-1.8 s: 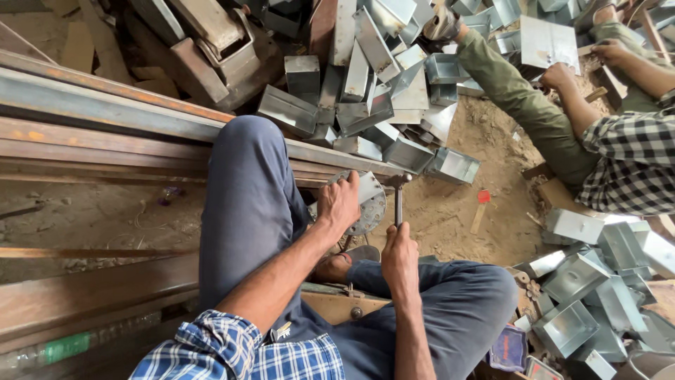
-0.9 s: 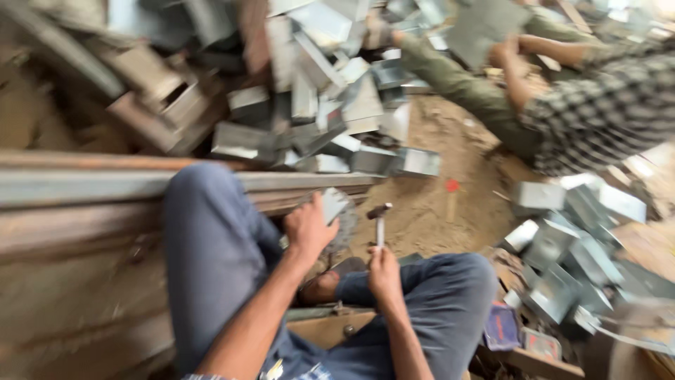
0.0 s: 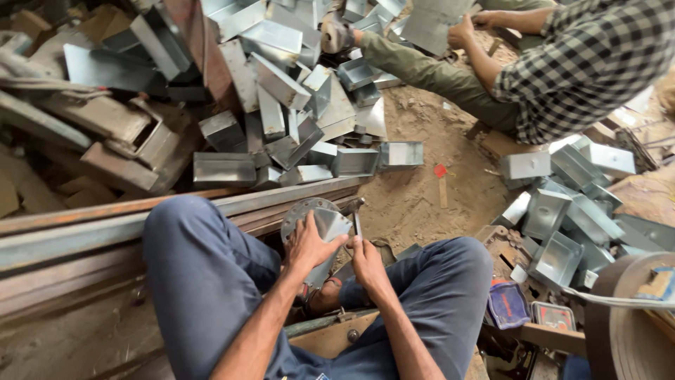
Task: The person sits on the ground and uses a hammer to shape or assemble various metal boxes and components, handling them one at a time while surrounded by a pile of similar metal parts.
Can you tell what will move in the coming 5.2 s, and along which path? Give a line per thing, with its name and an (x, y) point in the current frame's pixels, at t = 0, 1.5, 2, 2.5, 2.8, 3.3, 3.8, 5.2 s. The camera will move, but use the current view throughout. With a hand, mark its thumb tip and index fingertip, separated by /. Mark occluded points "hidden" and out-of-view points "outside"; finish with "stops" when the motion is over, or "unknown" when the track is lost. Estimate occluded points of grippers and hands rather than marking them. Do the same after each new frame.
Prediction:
ball-peen hammer: (356, 223) (366, 197) (397, 176) (354, 185) (355, 191) (363, 207) (384, 215) (384, 229)
galvanized metal box: (327, 229) (332, 208) (330, 206) (332, 206) (332, 205) (327, 198) stops
left hand: (345, 240)/(307, 209) (347, 237)/(315, 186) (344, 235)/(314, 185) (345, 234)/(314, 183) (345, 234)/(314, 184) (343, 224)/(305, 181) stops
right hand: (356, 237)/(348, 248) (370, 219)/(373, 184) (389, 216)/(395, 180) (364, 215)/(353, 179) (358, 224)/(357, 186) (366, 246)/(366, 211) (387, 255)/(391, 220) (379, 263)/(390, 234)

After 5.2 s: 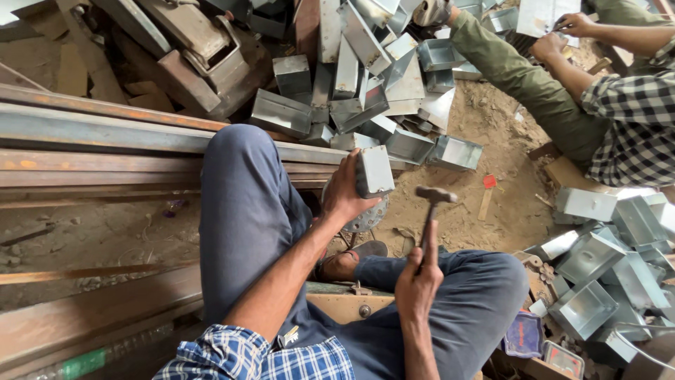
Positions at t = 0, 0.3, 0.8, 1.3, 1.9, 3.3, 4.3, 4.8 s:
ball-peen hammer: (430, 216) (424, 214) (399, 217) (385, 224) (382, 222) (386, 224) stops
right hand: (416, 248)/(436, 223) (417, 246)/(436, 220) (397, 243)/(407, 215) (386, 249)/(394, 222) (379, 248)/(391, 225) stops

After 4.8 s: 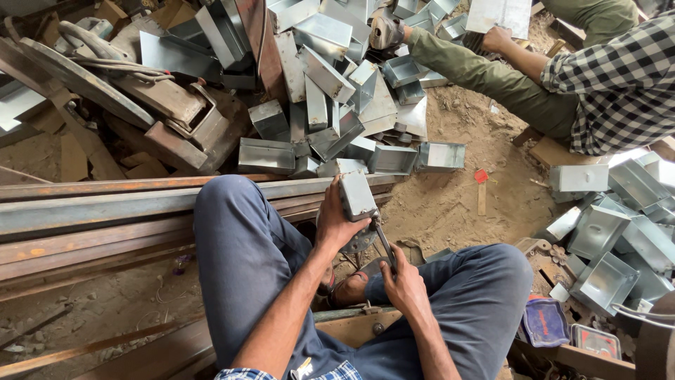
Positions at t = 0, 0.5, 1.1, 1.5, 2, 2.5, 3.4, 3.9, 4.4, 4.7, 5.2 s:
ball-peen hammer: (384, 241) (384, 238) (385, 238) (385, 238) (385, 239) (403, 229) (435, 217) (402, 234) (477, 230) (399, 225) (435, 228)
galvanized metal box: (355, 197) (356, 197) (357, 196) (357, 197) (357, 197) (364, 197) (353, 217) (354, 218) (354, 218) (352, 219) (352, 224)
left hand: (370, 222)/(336, 174) (371, 222)/(337, 175) (372, 221)/(338, 175) (372, 222)/(338, 174) (363, 224)/(338, 175) (355, 228)/(352, 178) (355, 228)/(352, 208) (354, 229)/(350, 210) (353, 229)/(348, 209) (351, 229)/(349, 209) (350, 239)/(347, 217)
right hand: (382, 263)/(391, 243) (383, 263)/(391, 243) (384, 262)/(392, 243) (384, 262)/(393, 242) (385, 262)/(393, 242) (404, 250)/(405, 239) (427, 247)/(426, 233) (404, 254)/(406, 254) (447, 248)/(441, 245) (404, 248)/(405, 248) (424, 249)/(422, 248)

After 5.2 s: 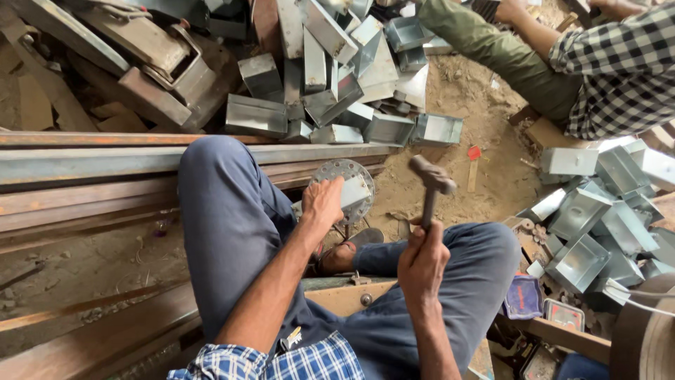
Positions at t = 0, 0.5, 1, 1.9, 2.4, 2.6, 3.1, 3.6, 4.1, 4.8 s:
ball-peen hammer: (428, 204) (393, 195) (378, 197) (382, 195) (412, 189) (379, 195) (462, 207) (383, 202) (500, 252) (498, 221)
galvanized metal box: (340, 197) (331, 193) (332, 195) (338, 194) (340, 194) (341, 197) (340, 188) (335, 192) (341, 186) (338, 181)
left hand: (336, 212)/(335, 190) (330, 210)/(329, 189) (332, 211)/(330, 188) (339, 215)/(327, 194) (338, 213)/(330, 201) (337, 213)/(329, 200) (338, 207)/(331, 194) (337, 211)/(329, 197) (344, 205)/(336, 192) (338, 197)/(327, 177)
right hand: (416, 225)/(413, 224) (397, 215)/(400, 220) (384, 217)/(389, 219) (385, 216)/(385, 220) (403, 216)/(401, 214) (381, 217)/(387, 218) (429, 217)/(422, 217) (384, 221)/(390, 223) (457, 231)/(446, 233) (461, 228)/(449, 221)

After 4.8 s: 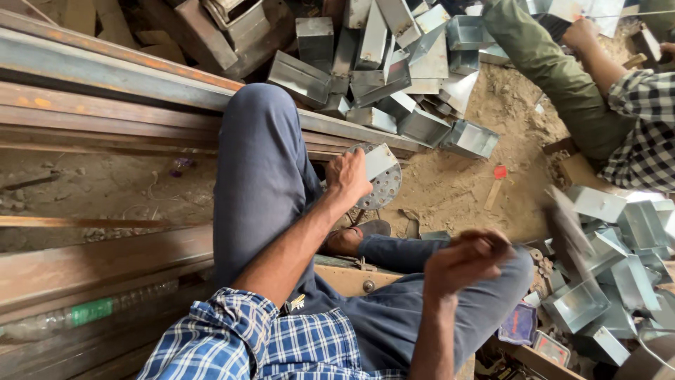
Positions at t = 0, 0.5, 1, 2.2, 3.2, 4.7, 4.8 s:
ball-peen hammer: (530, 243) (409, 197) (575, 293) (403, 198) (403, 196) (458, 183) (505, 204)
galvanized metal box: (365, 168) (359, 169) (364, 165) (415, 140) (373, 140) (369, 167) (372, 167)
left hand: (360, 184)/(354, 161) (357, 183)/(350, 159) (365, 184)/(356, 162) (406, 169)/(395, 149) (376, 142)/(373, 129) (377, 183)/(375, 152) (380, 185)/(375, 151)
right hand: (490, 241)/(478, 232) (405, 218)/(408, 220) (510, 246)/(498, 234) (398, 219)/(401, 222) (398, 219)/(401, 222) (445, 205)/(437, 205) (469, 219)/(461, 213)

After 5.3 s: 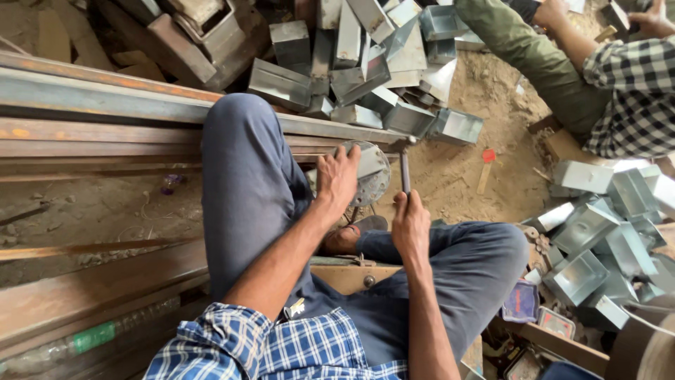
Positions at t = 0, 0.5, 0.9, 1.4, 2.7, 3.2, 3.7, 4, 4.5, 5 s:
ball-peen hammer: (404, 171) (393, 206) (377, 207) (385, 199) (385, 199) (388, 201) (459, 161) (385, 167) (444, 154) (400, 188)
left hand: (347, 170)/(353, 146) (346, 186)/(347, 154) (345, 181)/(346, 152) (347, 183)/(342, 152) (353, 185)/(340, 146) (342, 180)/(342, 148) (342, 185)/(343, 147) (344, 184)/(343, 148) (342, 183)/(339, 150) (342, 182)/(337, 150)
right hand: (401, 193)/(400, 199) (396, 228)/(402, 226) (381, 233)/(390, 220) (362, 276)/(345, 230) (373, 214)/(378, 204) (390, 226)/(393, 223) (445, 198)/(435, 205) (397, 192)/(398, 196) (429, 190)/(420, 200) (400, 210)/(397, 216)

